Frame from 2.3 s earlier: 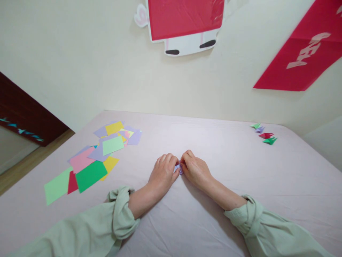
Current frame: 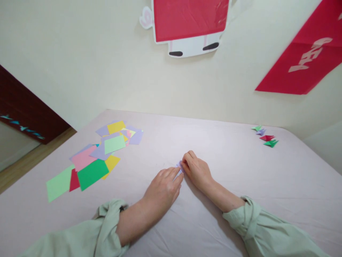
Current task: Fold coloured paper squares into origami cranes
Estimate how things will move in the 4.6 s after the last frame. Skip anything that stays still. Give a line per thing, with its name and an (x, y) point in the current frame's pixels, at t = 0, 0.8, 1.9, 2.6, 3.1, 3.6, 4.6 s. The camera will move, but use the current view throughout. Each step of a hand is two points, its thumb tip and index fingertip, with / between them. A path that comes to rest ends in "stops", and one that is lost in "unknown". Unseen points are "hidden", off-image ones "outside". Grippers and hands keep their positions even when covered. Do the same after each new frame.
left hand: (178, 185)/(185, 175) (177, 184)/(184, 175) (174, 178)/(181, 169) (173, 176)/(180, 170) (174, 175)/(182, 165) (172, 174)/(181, 164) (172, 174)/(182, 168)
right hand: (184, 162)/(184, 163) (187, 168)/(178, 165) (189, 179)/(181, 174) (189, 178)/(182, 175) (190, 178)/(182, 176) (196, 170)/(187, 169) (192, 178)/(185, 179)

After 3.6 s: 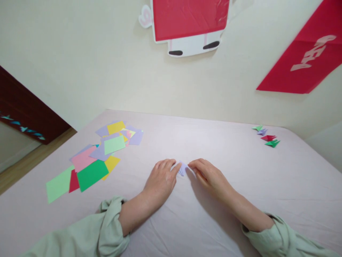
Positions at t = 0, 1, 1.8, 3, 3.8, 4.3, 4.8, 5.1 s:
left hand: (172, 175)/(182, 165) (172, 175)/(183, 168) (182, 175)/(179, 171) (178, 170)/(180, 169) (185, 166)/(183, 166) (187, 168)/(183, 171) (185, 162)/(183, 172) (183, 162)/(182, 172)
right hand: (196, 171)/(187, 169) (193, 179)/(185, 180) (191, 171)/(185, 170) (191, 171)/(185, 170) (190, 165)/(189, 162) (189, 165)/(193, 172) (192, 164)/(190, 157) (193, 164)/(190, 159)

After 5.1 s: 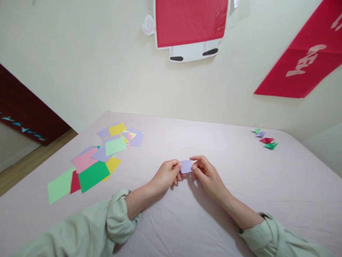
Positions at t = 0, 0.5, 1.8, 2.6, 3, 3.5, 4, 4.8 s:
left hand: (183, 163)/(183, 173) (184, 165)/(181, 175) (188, 182)/(191, 173) (187, 182)/(190, 177) (188, 184)/(190, 179) (188, 186)/(192, 178) (187, 187)/(192, 178) (185, 188)/(190, 179)
right hand: (193, 165)/(191, 161) (193, 167)/(189, 164) (200, 171)/(193, 172) (196, 168)/(194, 170) (196, 168)/(195, 170) (196, 167)/(195, 170) (198, 167)/(196, 169) (201, 178)/(194, 171)

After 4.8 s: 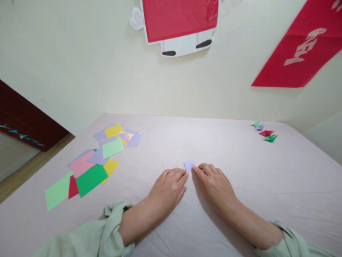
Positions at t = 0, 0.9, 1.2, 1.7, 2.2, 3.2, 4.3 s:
left hand: (185, 187)/(190, 177) (190, 187)/(193, 173) (175, 168)/(183, 162) (181, 164)/(187, 163) (184, 168)/(186, 170) (185, 164)/(183, 165) (180, 163)/(182, 165)
right hand: (200, 175)/(194, 169) (199, 174)/(191, 165) (195, 176)/(186, 170) (195, 177)/(186, 174) (195, 177)/(186, 173) (195, 178)/(186, 175) (192, 179)/(187, 176)

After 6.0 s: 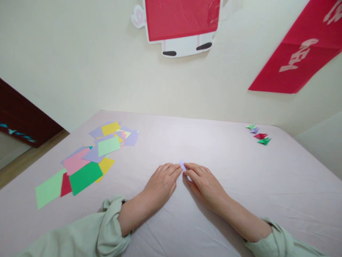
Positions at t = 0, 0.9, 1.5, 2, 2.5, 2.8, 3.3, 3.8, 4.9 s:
folded lavender origami paper: (182, 165) (181, 163) (183, 165) (183, 167) (182, 167) (182, 167) (179, 165) (183, 157) (183, 163)
left hand: (175, 179)/(184, 171) (169, 172)/(181, 166) (171, 172)/(183, 166) (173, 177)/(184, 171) (176, 173)/(183, 170) (180, 172)/(180, 164) (181, 169)/(181, 166) (183, 157)/(181, 165) (182, 161)/(181, 160)
right hand: (191, 178)/(183, 175) (185, 174)/(180, 169) (190, 182)/(182, 175) (193, 179)/(185, 179) (186, 167)/(186, 165) (186, 167)/(184, 164) (183, 164)/(184, 166) (183, 159)/(187, 162) (183, 159)/(186, 160)

